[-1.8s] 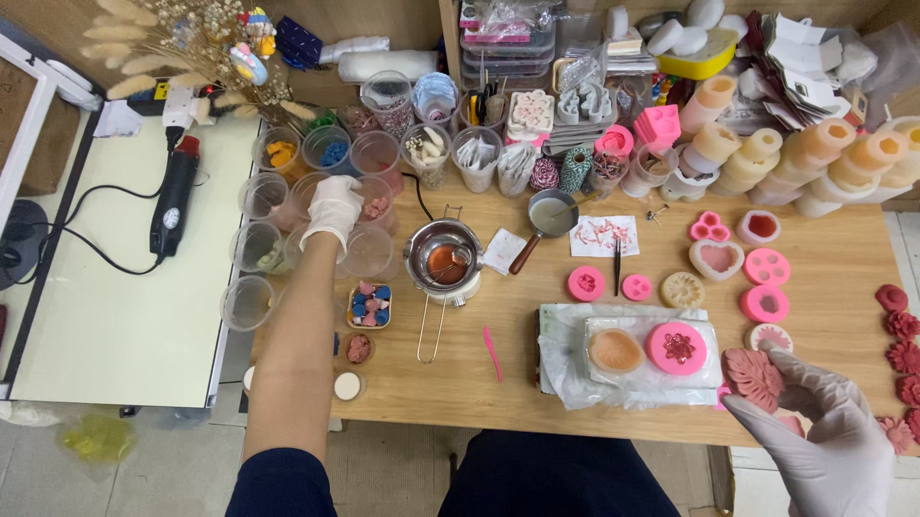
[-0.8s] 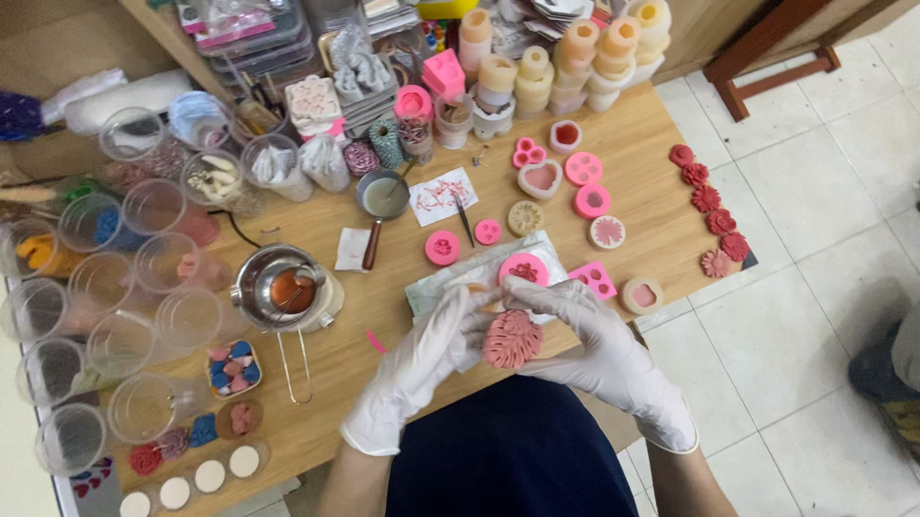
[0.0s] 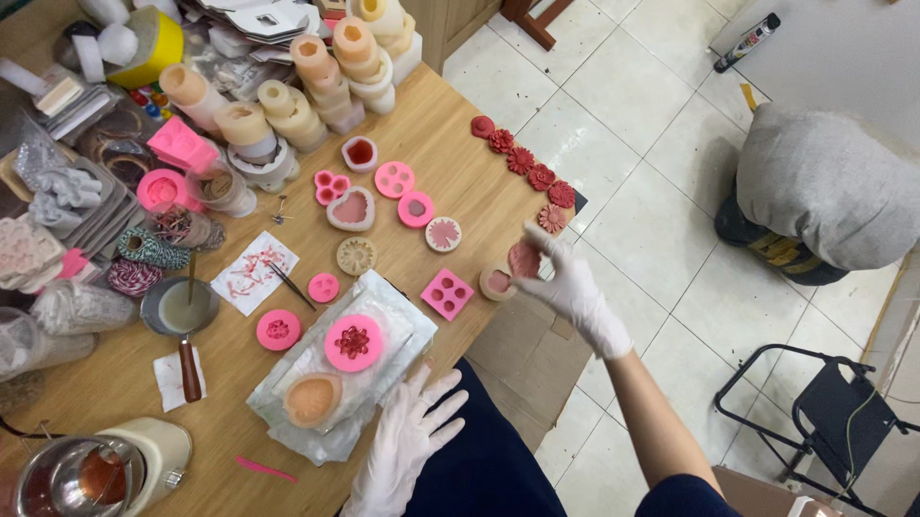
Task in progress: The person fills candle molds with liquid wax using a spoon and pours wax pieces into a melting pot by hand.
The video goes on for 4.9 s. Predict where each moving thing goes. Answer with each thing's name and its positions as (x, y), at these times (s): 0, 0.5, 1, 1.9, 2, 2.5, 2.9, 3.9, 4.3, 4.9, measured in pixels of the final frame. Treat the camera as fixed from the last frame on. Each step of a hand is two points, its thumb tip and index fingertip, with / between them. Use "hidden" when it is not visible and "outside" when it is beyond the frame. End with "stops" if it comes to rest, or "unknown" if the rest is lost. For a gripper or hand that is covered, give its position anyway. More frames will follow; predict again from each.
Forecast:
pink wax flower: (525, 260) (535, 201) (533, 190) stops
steel melting pot with wire handle: (82, 481) (82, 481) (82, 481) (82, 481) (82, 481) (82, 481) (93, 461) (190, 480) (212, 463) (226, 456)
small metal spoon: (116, 444) (116, 444) (116, 444) (116, 444) (116, 444) (116, 444) (116, 444) (232, 389) (277, 368) (294, 364)
translucent peach heart-shaped silicone mold: (310, 399) (310, 399) (310, 399) (310, 399) (310, 399) (293, 397) (289, 395) hidden hidden hidden
left hand: (393, 391)/(429, 366) (412, 388)/(432, 373) (428, 393)/(444, 376) (291, 456)/(244, 461) (196, 513)/outside outside/(167, 481) (137, 502)/(185, 476) outside outside outside
right hand: (516, 284)/(528, 224) (537, 224)/(529, 171) (549, 206)/(576, 146) (443, 296)/(441, 267) (429, 309)/(424, 279) (347, 391)/(269, 399) (301, 412)/(279, 374) (219, 461)/(201, 437) (228, 432)/(189, 433) (268, 403)/(239, 400)

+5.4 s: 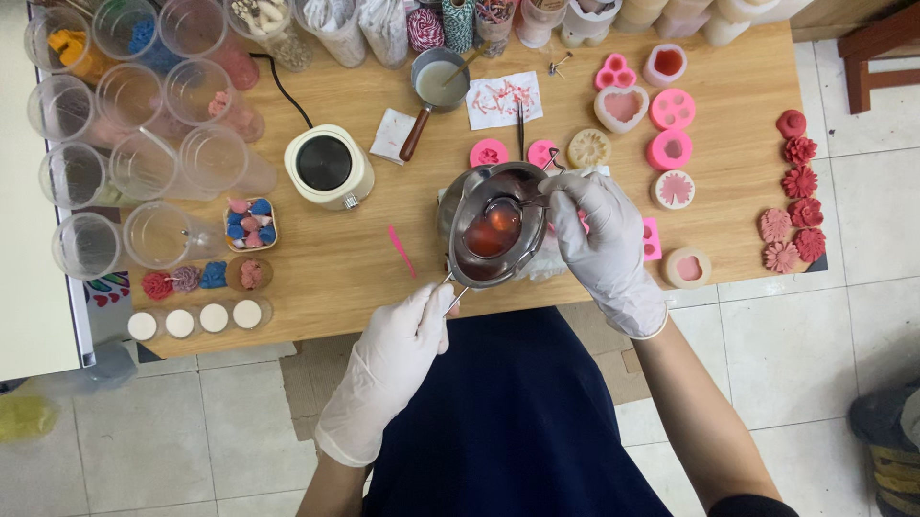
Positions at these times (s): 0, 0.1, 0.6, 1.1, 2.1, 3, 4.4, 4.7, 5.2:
steel melting pot with wire handle: (494, 225) (494, 226) (489, 217) (478, 213) (425, 207) (454, 215) (474, 222) (467, 222) (443, 218)
small metal spoon: (507, 215) (507, 217) (503, 218) (501, 210) (527, 211) (482, 197) (491, 213) (508, 214) (528, 220)
left hand: (443, 293)/(452, 311) (444, 293)/(453, 313) (442, 285)/(451, 302) (436, 276)/(446, 298) (393, 271)/(410, 294) (414, 274)/(429, 296) (430, 274)/(436, 304) (425, 272)/(431, 301) (403, 272)/(414, 299)
right hand: (552, 198)/(547, 188) (555, 194)/(550, 187) (556, 184)/(552, 180) (557, 177)/(556, 171) (552, 213)/(552, 205) (515, 194)/(513, 182) (539, 180)/(537, 177) (568, 181)/(564, 179) (572, 202)/(571, 194)

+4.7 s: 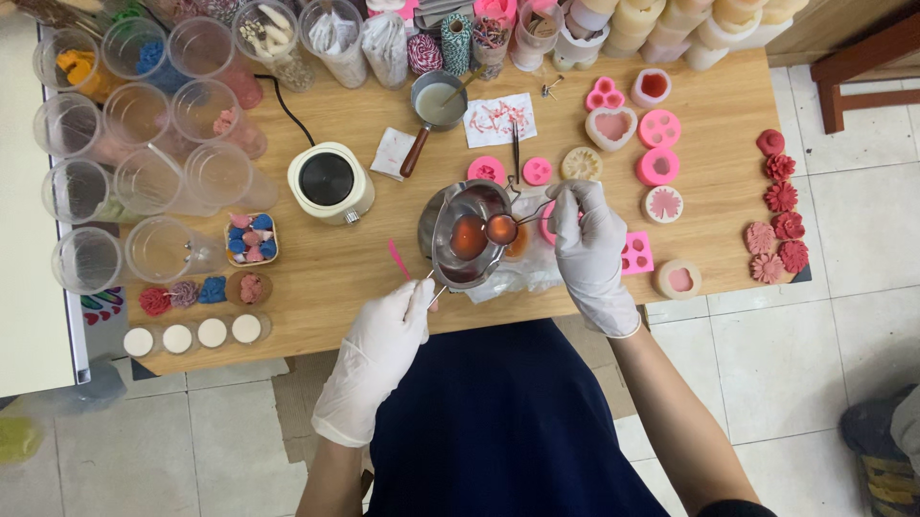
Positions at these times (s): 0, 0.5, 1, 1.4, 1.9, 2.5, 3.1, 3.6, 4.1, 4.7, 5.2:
steel melting pot with wire handle: (467, 234) (443, 230) (442, 226) (456, 231) (477, 240) (479, 240) (480, 240) (484, 236) (467, 223) stops
small metal spoon: (505, 228) (524, 234) (518, 228) (505, 211) (489, 217) (487, 229) (485, 238) (490, 234) (514, 230) (522, 229) (530, 225)
left hand: (427, 283)/(432, 311) (405, 282)/(414, 310) (404, 279)/(414, 307) (416, 283)/(422, 311) (434, 294)/(434, 313) (437, 294)/(435, 311) (436, 295)/(437, 316) (439, 286)/(440, 312) (430, 269)/(433, 298) stops
right hand: (563, 196)/(559, 194) (566, 216)/(566, 208) (541, 255)/(526, 256) (561, 202)/(556, 195) (526, 210)/(524, 203) (528, 215)/(525, 207) (530, 207)/(528, 203) (543, 195)/(538, 197) (572, 195)/(565, 199) (546, 231)/(544, 223) (570, 230)/(564, 219)

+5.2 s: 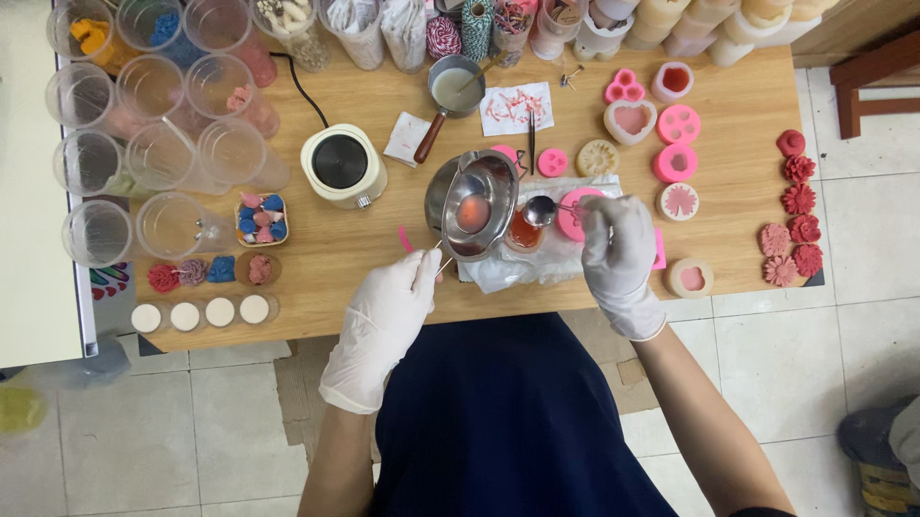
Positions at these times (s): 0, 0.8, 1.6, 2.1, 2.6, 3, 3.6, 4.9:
steel melting pot with wire handle: (474, 205) (493, 218) (498, 218) (497, 219) (495, 217) (482, 210) (475, 205) (500, 219)
small metal spoon: (543, 211) (502, 201) (500, 220) (498, 226) (506, 220) (528, 221) (539, 214) (499, 222)
left hand: (435, 252)/(437, 284) (449, 270)/(443, 289) (453, 270)/(445, 289) (454, 268)/(450, 286) (451, 263)/(445, 284) (441, 254)/(438, 281) (436, 251)/(435, 279) (459, 265)/(449, 274)
right hand: (585, 217)/(579, 205) (538, 196)/(537, 188) (544, 193)/(541, 188) (545, 189)/(540, 190) (560, 182)/(555, 185) (590, 184)/(583, 185) (560, 211)/(562, 204) (536, 204)/(528, 189)

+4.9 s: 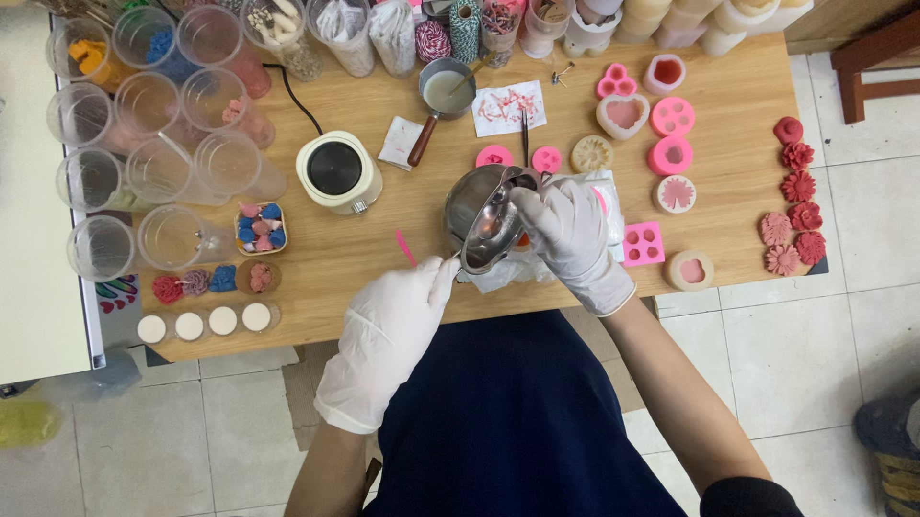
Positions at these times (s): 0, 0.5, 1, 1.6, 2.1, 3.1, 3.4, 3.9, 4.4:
steel melting pot with wire handle: (490, 218) (492, 217) (492, 211) (470, 199) (470, 201) (492, 200) (475, 203) (445, 196) (426, 190)
small metal spoon: (490, 221) (490, 225) (494, 223) (530, 216) (527, 218) (489, 220) (499, 211) (527, 210) (532, 209)
left hand: (451, 265)/(442, 275) (455, 263)/(436, 286) (454, 256)/(440, 275) (434, 246)/(423, 263) (434, 245)/(425, 262) (458, 248)/(441, 271) (440, 250)/(428, 265) (410, 242)/(407, 261) (387, 240)/(397, 274)
right hand: (527, 203)/(518, 188) (535, 198)/(535, 191) (558, 184)/(552, 187) (567, 209)/(568, 202) (545, 255)/(532, 256) (535, 200)/(535, 193) (573, 188)/(562, 190) (561, 244)/(545, 233) (561, 235)/(553, 221)

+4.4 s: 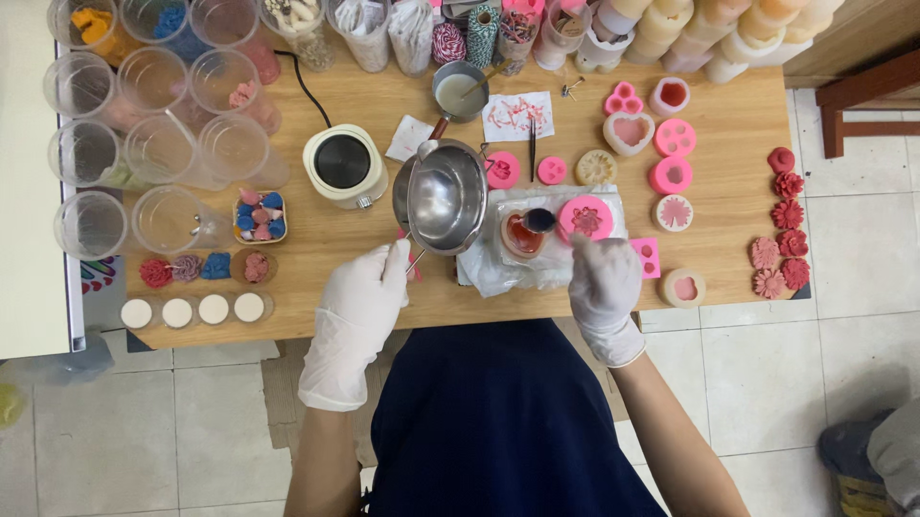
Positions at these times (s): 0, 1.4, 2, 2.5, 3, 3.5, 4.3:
steel melting pot with wire handle: (443, 195) (328, 144) (334, 151) stops
small metal spoon: (540, 221) (335, 140) stops
translucent peach heart-shaped silicone mold: (523, 234) (523, 234) (524, 231) (519, 234) (523, 231) (554, 221) (704, 250)
left hand: (404, 242)/(409, 276) (311, 196)/(349, 216) (503, 274)/(474, 208) (521, 260)/(504, 213) (524, 261)/(504, 207) (550, 252)/(542, 187) (701, 271)/(715, 218)
right hand: (573, 248)/(568, 234) (536, 280)/(549, 237) (549, 263)/(536, 189) (531, 244)/(544, 201) (536, 248)/(549, 197) (575, 252)/(589, 189) (716, 274)/(765, 226)

